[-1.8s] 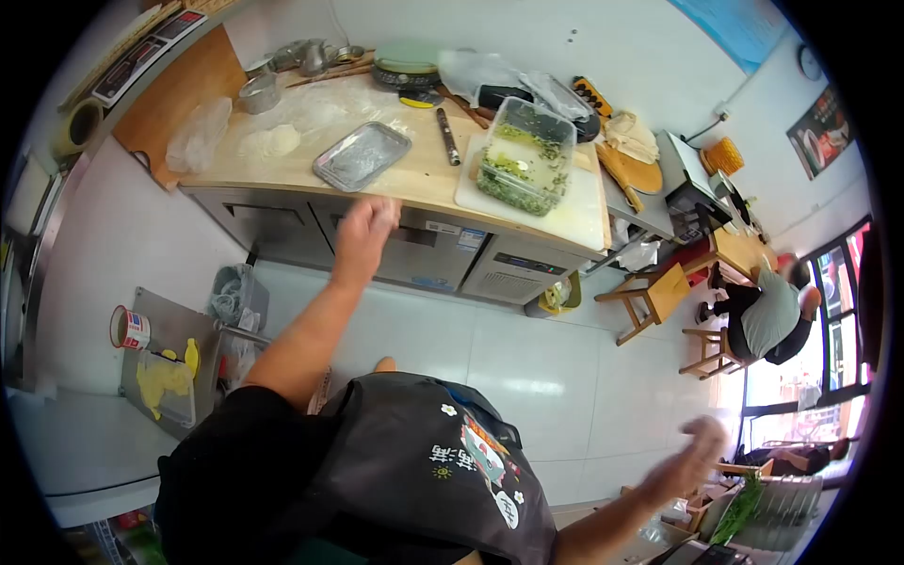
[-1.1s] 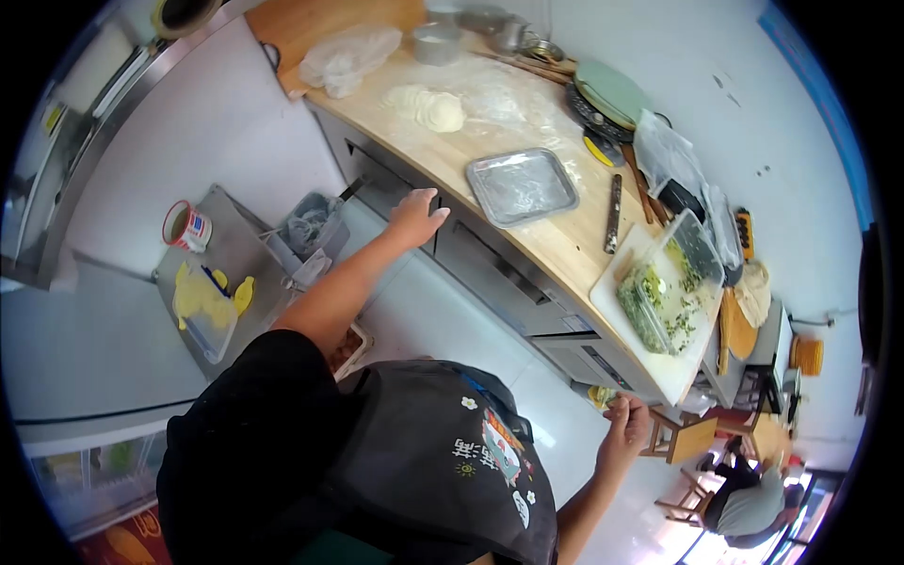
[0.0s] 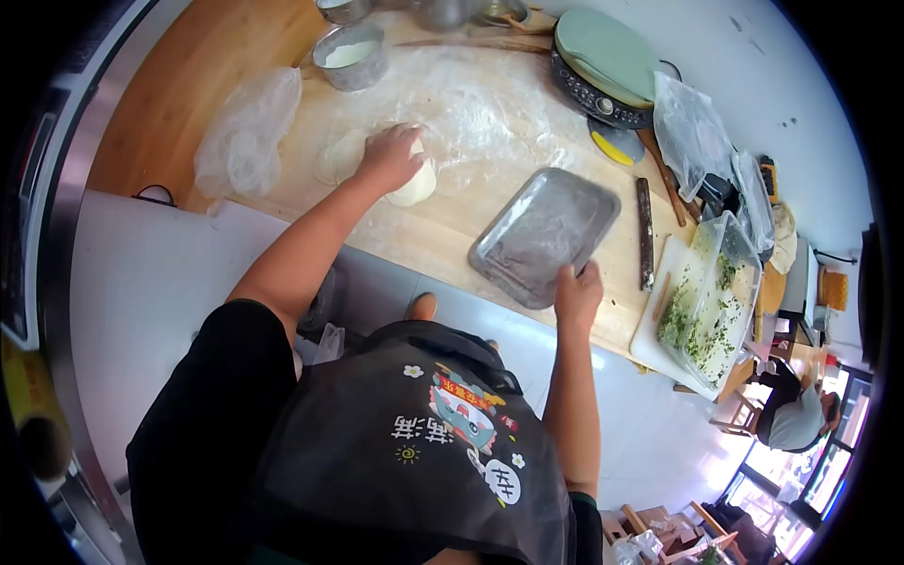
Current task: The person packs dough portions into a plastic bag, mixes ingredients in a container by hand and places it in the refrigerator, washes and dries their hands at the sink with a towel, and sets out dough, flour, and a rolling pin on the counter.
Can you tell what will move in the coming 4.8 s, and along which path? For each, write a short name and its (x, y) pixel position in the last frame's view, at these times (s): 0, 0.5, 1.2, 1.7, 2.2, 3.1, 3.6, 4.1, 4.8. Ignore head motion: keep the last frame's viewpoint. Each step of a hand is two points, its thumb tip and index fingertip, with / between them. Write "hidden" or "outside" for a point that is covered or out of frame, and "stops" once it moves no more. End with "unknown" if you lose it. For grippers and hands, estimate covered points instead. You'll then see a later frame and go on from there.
rectangular metal tray: (545, 237) (563, 225) (547, 240) (539, 237) (534, 245) stops
stack of dough wrappers: (410, 177) (423, 171) (424, 182) (491, 173) (555, 220) (539, 230) (539, 230) (539, 230) hidden
stack of dough wrappers: (340, 157) (340, 157) (340, 157) (340, 157) (340, 157) (362, 167) (372, 164) (399, 171) (537, 250)
left hand: (424, 158)/(418, 130) (401, 173)/(393, 124) (401, 185)/(409, 145) (484, 175)/(494, 160) (551, 203)/(552, 181) (343, 151)/(306, 152) (355, 150)/(355, 148) (386, 162)/(403, 158) (514, 244)/(518, 209)
right hand: (566, 263)/(571, 268) (568, 252)/(575, 251) (560, 275)/(572, 286) (560, 276)/(569, 280) (578, 270)/(593, 259) (554, 300)/(573, 293) (390, 204)/(405, 160) (390, 203)/(404, 158) (531, 301)/(554, 275)

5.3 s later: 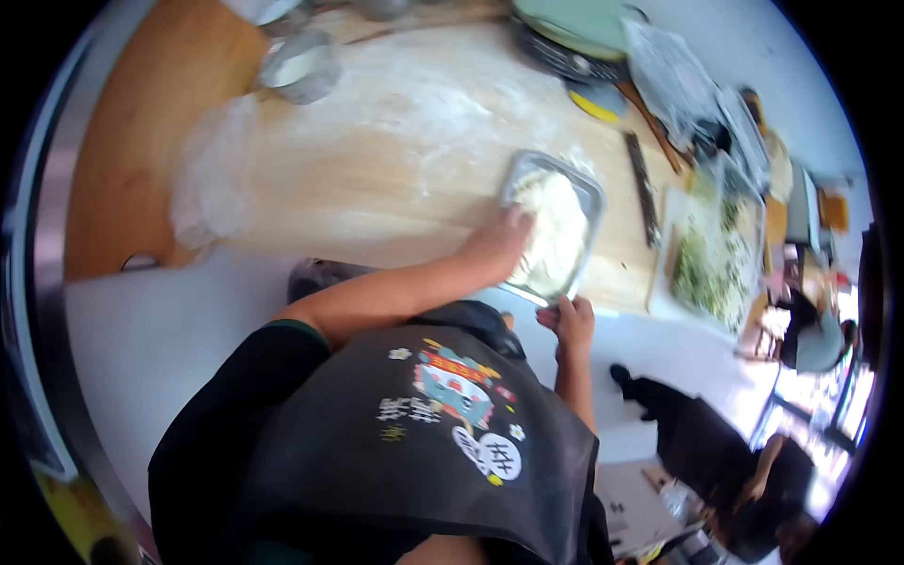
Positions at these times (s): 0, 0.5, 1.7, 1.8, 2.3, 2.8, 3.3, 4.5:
rectangular metal tray: (548, 229) (545, 227) (557, 235) (538, 203) (550, 147) (601, 186) (577, 145) (576, 220)
stack of dough wrappers: (547, 233) (543, 237) (558, 224) (541, 200) (557, 150) (616, 203) (579, 151) (572, 221)
translucent plastic bag: (215, 172) (218, 174) (559, 215) (556, 224) (580, 188) (602, 231) (571, 210) (570, 246)
left hand: (519, 246)/(529, 218) (226, 194)/(197, 179) (502, 325)/(494, 298) (496, 368)/(490, 340) (546, 235)/(554, 212) (552, 260)/(572, 245) (505, 196)/(531, 186) (555, 301)/(550, 294)
right hand: (563, 295)/(562, 300) (570, 286)/(568, 295) (600, 283)/(585, 279) (575, 262)/(563, 255) (544, 254)/(561, 236) (728, 274)/(708, 248) (705, 317)/(698, 293) (582, 266)/(578, 274)

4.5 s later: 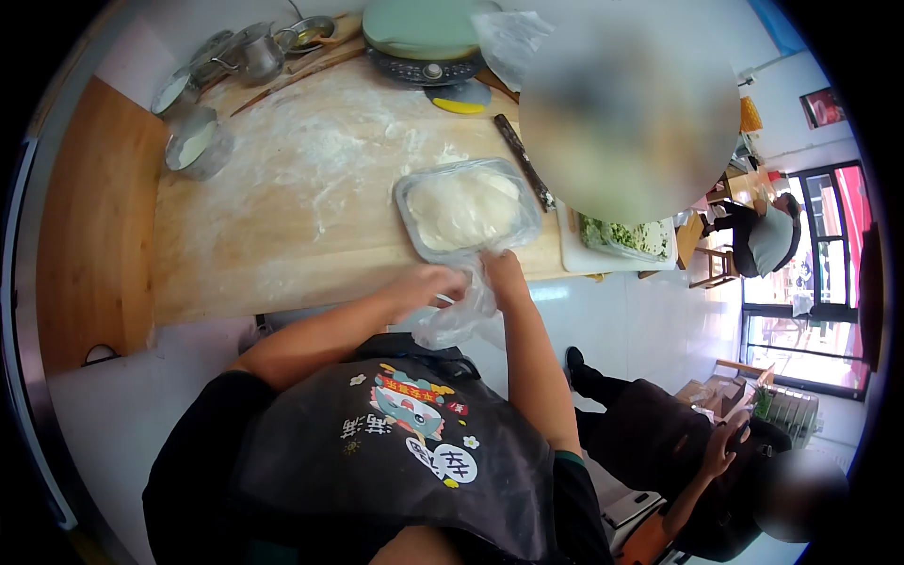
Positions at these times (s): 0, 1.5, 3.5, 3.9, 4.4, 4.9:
rectangular metal tray: (466, 209) (485, 218) hidden hidden hidden hidden
stack of dough wrappers: (460, 210) (483, 216) hidden hidden hidden hidden
clear plastic container of chopped greens: (624, 230) (624, 230) (624, 230) (624, 230) (624, 230) (636, 196)
left hand: (461, 285)/(459, 282) (460, 260)/(459, 271) (239, 260)/(224, 253) (445, 180)/(441, 184) (593, 198)/(575, 207) (607, 204)/(593, 206)
right hand: (480, 247)/(484, 257) (510, 256)/(488, 262) (586, 337)/(593, 314) (558, 409)/(560, 398) (522, 455)/(519, 453) (526, 442)/(525, 439)

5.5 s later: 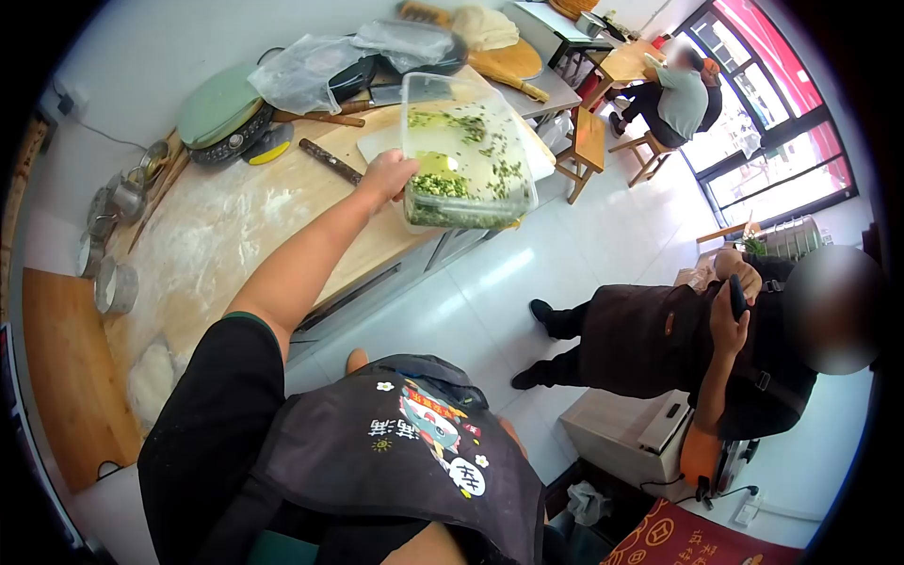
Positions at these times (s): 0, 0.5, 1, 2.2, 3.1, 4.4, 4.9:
clear plastic container of chopped greens: (463, 153) (530, 258) (554, 290) (543, 298) (520, 288) (512, 273) (509, 281)
left hand: (417, 167)/(412, 175) (477, 246)/(473, 252) (496, 276)/(494, 278) (477, 294)/(476, 291) (450, 289)/(456, 284) (435, 280)/(446, 271) (429, 292)/(439, 280)
right hand: (485, 422)/(487, 417) (485, 425)/(485, 421) (479, 432)/(482, 430) (476, 431)/(479, 428) (505, 422)/(514, 418) (485, 437)/(487, 438) (487, 440)/(489, 440)

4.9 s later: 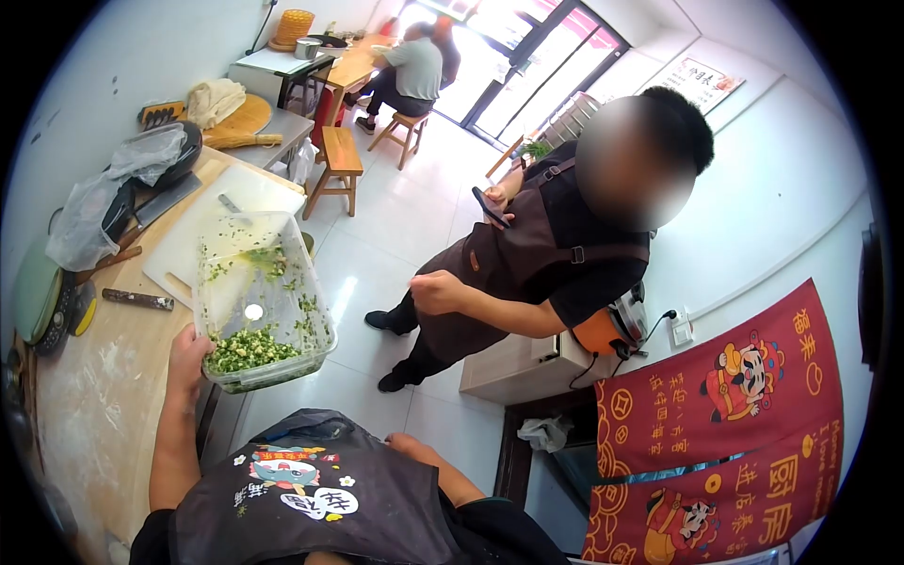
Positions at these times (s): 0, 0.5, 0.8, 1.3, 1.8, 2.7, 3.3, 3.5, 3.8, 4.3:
clear plastic container of chopped greens: (263, 301) (212, 296) (164, 292) (162, 302) (181, 295) (322, 346) (397, 375) (409, 404) (442, 445) (502, 476)
left hand: (208, 344)/(214, 332) (151, 341)/(156, 334) (119, 341)/(123, 342) (118, 342)/(120, 349) (143, 345)/(149, 341) (275, 371)/(273, 369) (343, 388)/(342, 381) (356, 404)/(355, 397) (399, 440)/(391, 430) (472, 467)/(464, 458)
right hand: (381, 445)/(386, 443) (318, 373)/(305, 333) (467, 290)/(534, 258) (446, 290)/(507, 254) (340, 363)/(334, 337) (386, 405)/(385, 395) (459, 380)/(458, 373) (457, 402)/(458, 400) (473, 441)/(474, 442) (497, 477)/(497, 473)

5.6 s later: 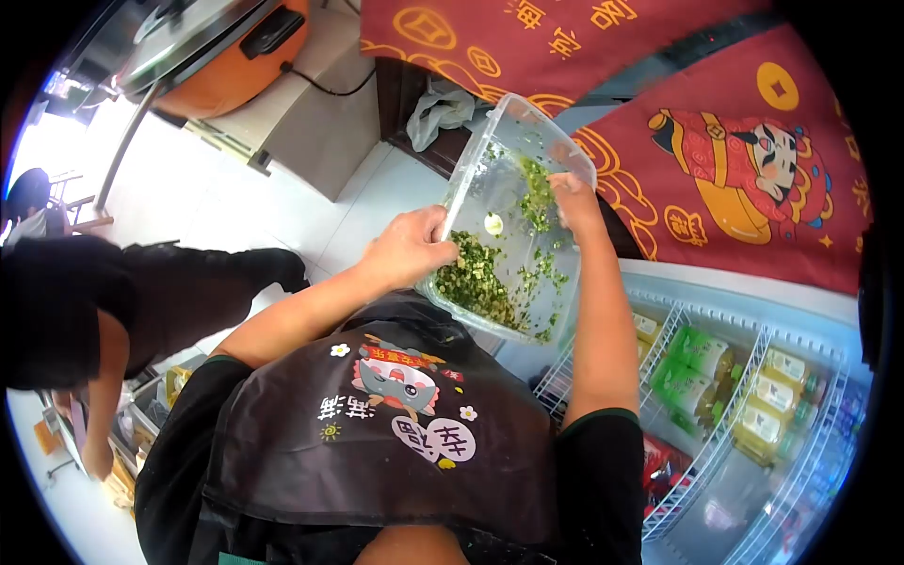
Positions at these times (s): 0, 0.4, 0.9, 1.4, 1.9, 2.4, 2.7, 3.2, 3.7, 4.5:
clear plastic container of chopped greens: (511, 222) (554, 139) (572, 83) (568, 90) (569, 85) (575, 78) (573, 85) (572, 86) (560, 88) (545, 87)
red printed split door curtain: (657, 85) (657, 85) (641, 54) (708, 168) (654, 129) (660, 169) (634, 225) (697, 160) hidden hidden
left hand: (450, 248)/(435, 242) (504, 154)/(488, 148) (532, 86)/(518, 81) (534, 98)/(523, 93) (535, 93)/(524, 88) (535, 84)/(522, 80) (535, 96)/(522, 89) (540, 100)/(526, 94) (520, 106)/(508, 101) (502, 112)/(491, 112)
right hand: (558, 183)/(556, 185) (580, 149)/(580, 147) (605, 91)/(600, 95) (584, 122)/(589, 124) (601, 93)/(596, 99) (598, 101)/(597, 107) (581, 130)/(581, 133) (616, 82)/(609, 88) (592, 108)/(590, 105) (572, 98)/(563, 92)

